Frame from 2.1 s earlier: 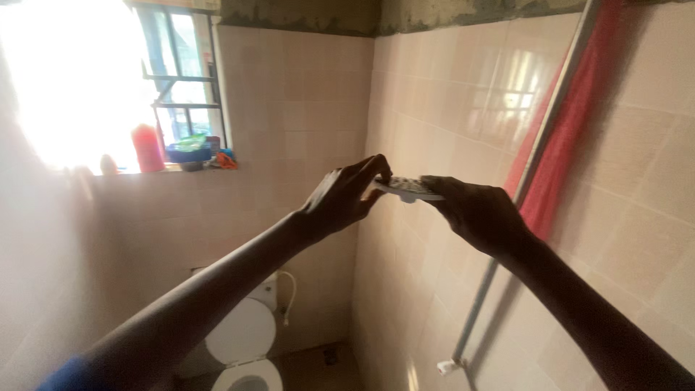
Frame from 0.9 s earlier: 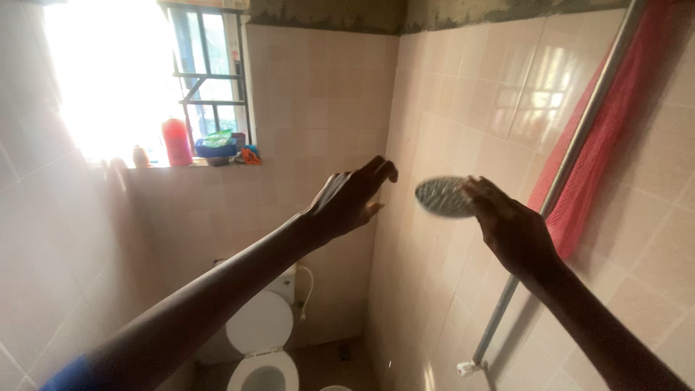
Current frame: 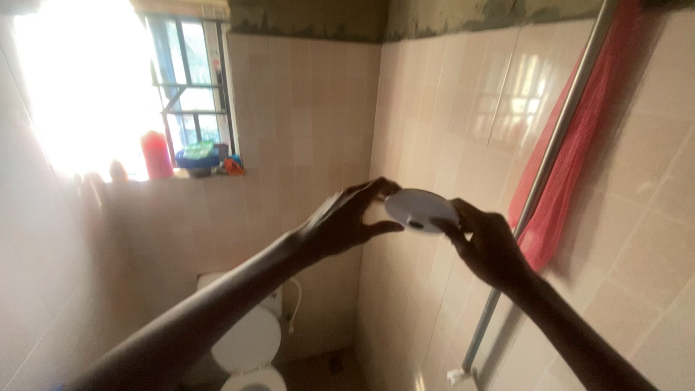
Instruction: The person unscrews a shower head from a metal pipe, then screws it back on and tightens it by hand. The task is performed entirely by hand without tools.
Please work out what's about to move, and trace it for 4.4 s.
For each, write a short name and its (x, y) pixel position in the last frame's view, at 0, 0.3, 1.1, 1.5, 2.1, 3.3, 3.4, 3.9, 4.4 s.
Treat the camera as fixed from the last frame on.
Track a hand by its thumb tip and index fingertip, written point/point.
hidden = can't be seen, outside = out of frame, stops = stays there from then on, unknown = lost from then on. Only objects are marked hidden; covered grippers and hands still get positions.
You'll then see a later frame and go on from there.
round white shower head: (421, 211) (425, 225) (425, 40) outside outside outside outside outside outside
left hand: (400, 229)/(400, 190) (410, 213)/(408, 180) (410, 32)/(416, 40) outside outside outside outside outside outside
right hand: (438, 225)/(439, 214) (446, 223)/(447, 219) (483, 42)/(470, 48) outside outside outside outside outside outside

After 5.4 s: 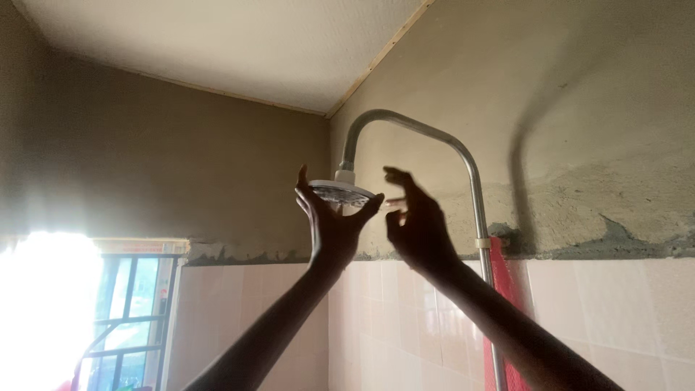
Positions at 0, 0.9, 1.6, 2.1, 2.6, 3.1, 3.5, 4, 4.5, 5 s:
left hand: (384, 199)/(300, 165) (365, 214)/(333, 186) (375, 189)/(307, 173) (339, 185)/(338, 183) (381, 192)/(310, 179) (375, 204)/(303, 173) (332, 191)/(342, 181) (379, 197)/(304, 172) (376, 207)/(316, 158) (354, 216)/(348, 188)
right hand: (393, 214)/(385, 172) (365, 199)/(367, 191) (364, 203)/(372, 193) (374, 202)/(375, 201) (376, 198)/(368, 162) (359, 205)/(358, 197) (362, 196)/(368, 190) (371, 205)/(362, 171) (349, 207)/(352, 192) (361, 199)/(363, 188)

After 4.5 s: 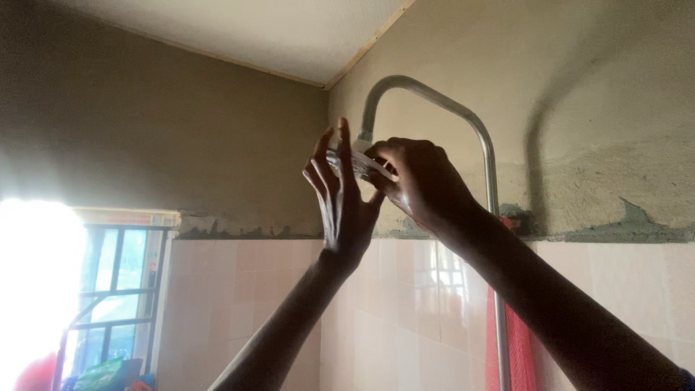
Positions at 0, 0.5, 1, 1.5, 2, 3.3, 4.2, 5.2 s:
left hand: (397, 181)/(340, 123) (375, 189)/(364, 161) (350, 158)/(349, 155) (384, 171)/(321, 152) (397, 170)/(321, 148) (380, 159)/(334, 156) (375, 151)/(336, 161) (390, 199)/(343, 170)
right hand: (372, 179)/(374, 164) (384, 171)/(385, 159) (378, 182)/(383, 165) (382, 174)/(393, 168) (389, 181)/(388, 151) (378, 182)/(392, 165) (385, 186)/(390, 162) (383, 172)/(392, 170)

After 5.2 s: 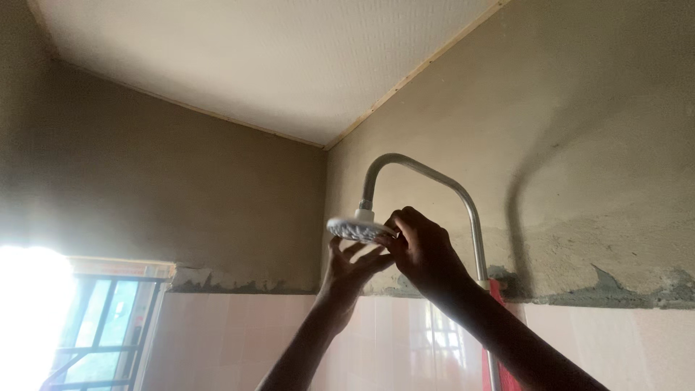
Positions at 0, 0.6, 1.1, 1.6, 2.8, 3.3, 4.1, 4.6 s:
left hand: (389, 259)/(345, 230) (390, 232)/(318, 202) (384, 247)/(339, 201) (375, 254)/(356, 228) (389, 252)/(330, 225) (353, 225)/(356, 223) (385, 249)/(340, 205) (357, 236)/(338, 219)
right hand: (383, 236)/(390, 233) (387, 247)/(389, 225) (373, 251)/(375, 229) (379, 236)/(385, 227) (372, 239)/(383, 238) (376, 237)/(385, 234) (371, 243)/(370, 225) (371, 233)/(383, 231)

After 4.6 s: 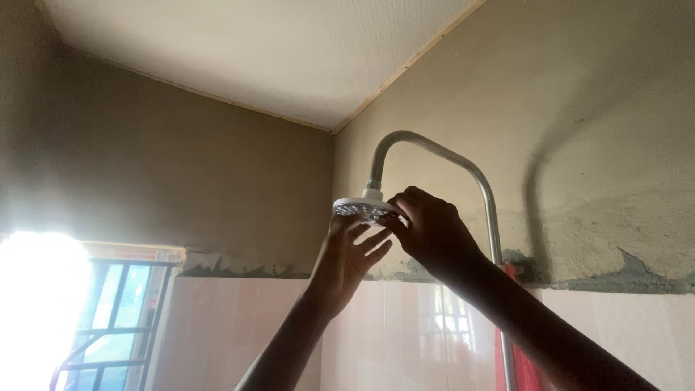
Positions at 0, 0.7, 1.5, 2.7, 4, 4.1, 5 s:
round white shower head: (369, 211) (369, 218) (363, 249) (348, 300) (336, 310) stops
left hand: (368, 219)/(348, 203) (408, 230)/(335, 186) (381, 260)/(333, 227) (371, 326)/(328, 271) (356, 335)/(319, 281) (354, 334)/(320, 281) (348, 331)/(316, 281)
right hand: (383, 216)/(396, 215) (402, 243)/(396, 219) (402, 233)/(400, 213) (379, 195)/(370, 196) (373, 192)/(369, 192) (374, 192)/(367, 193) (384, 192)/(360, 197)

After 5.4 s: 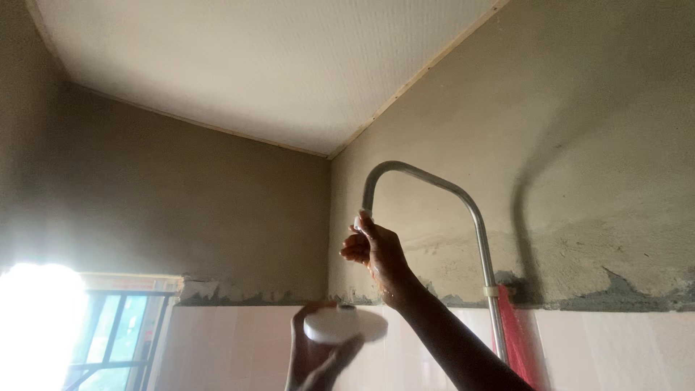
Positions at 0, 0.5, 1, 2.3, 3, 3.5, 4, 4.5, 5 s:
round white shower head: (345, 325) (324, 243) (321, 235) (302, 248) (301, 246) (314, 244) (317, 240) (311, 240) (306, 242)
left hand: (345, 332)/(321, 296) (322, 233)/(315, 236) (322, 229)/(305, 231) (299, 239)/(291, 241) (296, 237)/(296, 239) (307, 230)/(309, 233) (312, 231)/(314, 230) (305, 230)/(308, 234) (298, 230)/(306, 233)
right hand: (367, 214)/(351, 233) (375, 215)/(348, 239) (363, 219)/(360, 226) (356, 214)/(353, 241) (379, 206)/(357, 229) (361, 214)/(361, 228) (369, 211)/(362, 226) (357, 217)/(356, 222) (367, 215)/(357, 219)

